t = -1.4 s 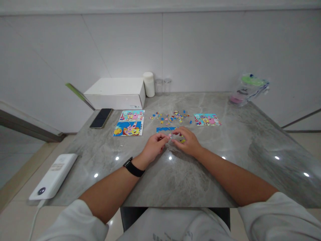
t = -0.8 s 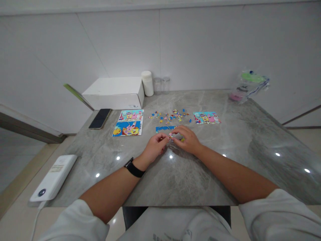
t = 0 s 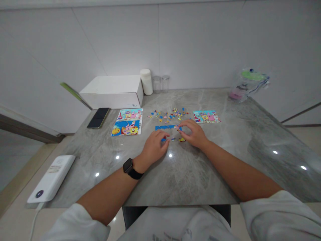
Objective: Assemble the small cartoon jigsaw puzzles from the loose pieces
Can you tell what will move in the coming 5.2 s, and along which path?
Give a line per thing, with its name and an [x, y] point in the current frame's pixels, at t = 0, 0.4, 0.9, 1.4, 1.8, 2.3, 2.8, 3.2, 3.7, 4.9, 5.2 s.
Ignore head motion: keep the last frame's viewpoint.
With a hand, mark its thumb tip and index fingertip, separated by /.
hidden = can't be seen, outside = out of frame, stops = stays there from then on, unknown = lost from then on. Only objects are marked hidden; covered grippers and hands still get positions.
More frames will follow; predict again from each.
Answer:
pink and blue puzzle piece: [178, 128] [176, 129] [174, 130] [174, 131] [174, 131] [172, 135] [172, 136] stops
left hand: [169, 141]/[170, 139] [171, 147]/[174, 143] [173, 148]/[175, 143] [173, 150]/[176, 144] [173, 150]/[177, 145] [163, 141]/[168, 136] [166, 143]/[169, 139] [168, 144]/[172, 142] stops
right hand: [179, 132]/[177, 129] [178, 135]/[175, 132] [176, 135]/[174, 132] [176, 133]/[174, 129] [175, 133]/[173, 129] [173, 139]/[169, 134] [176, 141]/[171, 135] [176, 140]/[172, 137] [175, 140]/[173, 138] [180, 137]/[175, 136] [179, 136]/[175, 136]

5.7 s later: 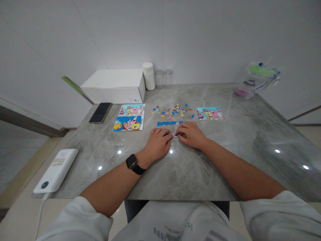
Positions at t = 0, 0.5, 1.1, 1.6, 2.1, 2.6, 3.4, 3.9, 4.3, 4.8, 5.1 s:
left hand: [170, 141]/[174, 138] [170, 140]/[174, 137] [168, 133]/[169, 129] [165, 130]/[166, 124] [167, 132]/[168, 125] [167, 133]/[170, 128] stops
right hand: [179, 136]/[176, 135] [181, 132]/[177, 130] [185, 126]/[179, 126] [193, 118]/[188, 117] [188, 111]/[185, 110] [189, 110]/[187, 109] [187, 112]/[181, 111] [190, 112]/[185, 112] [190, 112]/[184, 109] [188, 114]/[185, 113] [189, 116]/[186, 114]

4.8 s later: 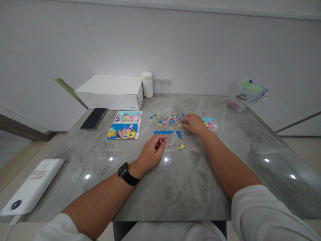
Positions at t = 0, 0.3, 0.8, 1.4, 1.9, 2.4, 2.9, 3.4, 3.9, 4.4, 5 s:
yellow puzzle piece: [184, 123] [183, 123] [186, 125] [185, 138] [182, 140] [176, 145] stops
left hand: [164, 143]/[167, 139] [164, 144]/[167, 140] [164, 146]/[169, 142] [167, 148]/[171, 145] [169, 150]/[173, 148] [172, 157]/[177, 150] [173, 158]/[177, 151] stops
right hand: [185, 124]/[181, 122] [186, 126]/[183, 123] [188, 127]/[187, 126] [184, 139]/[184, 137] [184, 137]/[182, 137] [177, 144]/[175, 145] [177, 144]/[175, 143] [177, 147]/[176, 147] [177, 148]/[176, 148] [182, 145]/[180, 144] [181, 147]/[180, 147]

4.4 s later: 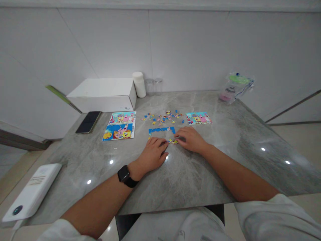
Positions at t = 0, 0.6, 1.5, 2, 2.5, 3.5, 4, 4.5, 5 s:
left hand: [167, 154]/[170, 145] [169, 155]/[171, 145] [169, 155]/[172, 146] [168, 154]/[170, 147] [168, 153]/[170, 147] [149, 136]/[149, 135] [154, 143]/[155, 143] [154, 144]/[155, 144] [148, 133]/[150, 130]

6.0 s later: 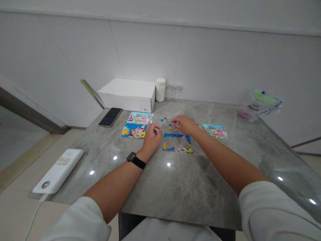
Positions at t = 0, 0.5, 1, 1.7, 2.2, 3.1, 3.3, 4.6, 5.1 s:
blue and yellow puzzle piece: hidden [166, 121] [169, 131] [168, 133] [169, 133] [165, 142] [165, 142] [165, 140] [166, 139]
left hand: [159, 131]/[159, 130] [159, 130]/[159, 128] [167, 133]/[165, 133] [166, 134]/[165, 137] [160, 130]/[161, 127] [164, 149]/[166, 148] stops
right hand: [174, 125]/[172, 124] [169, 123]/[167, 122] [169, 131]/[170, 131] [168, 133]/[168, 130] [169, 133]/[168, 132] [166, 141]/[164, 141] [166, 140]/[164, 141] [170, 139]/[166, 140] [170, 136]/[166, 135]

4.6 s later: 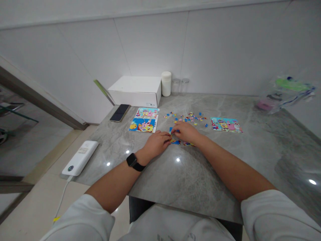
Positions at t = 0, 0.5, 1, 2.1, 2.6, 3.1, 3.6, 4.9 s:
left hand: [171, 143]/[173, 142] [170, 143]/[172, 141] [170, 143]/[172, 141] [166, 132]/[168, 134] stops
right hand: [175, 132]/[171, 134] [176, 130]/[172, 129] [175, 130]/[171, 129] [208, 101]/[203, 101] [209, 116]/[206, 116] [204, 129]/[203, 124] [204, 130]/[204, 123] [205, 125]/[202, 123]

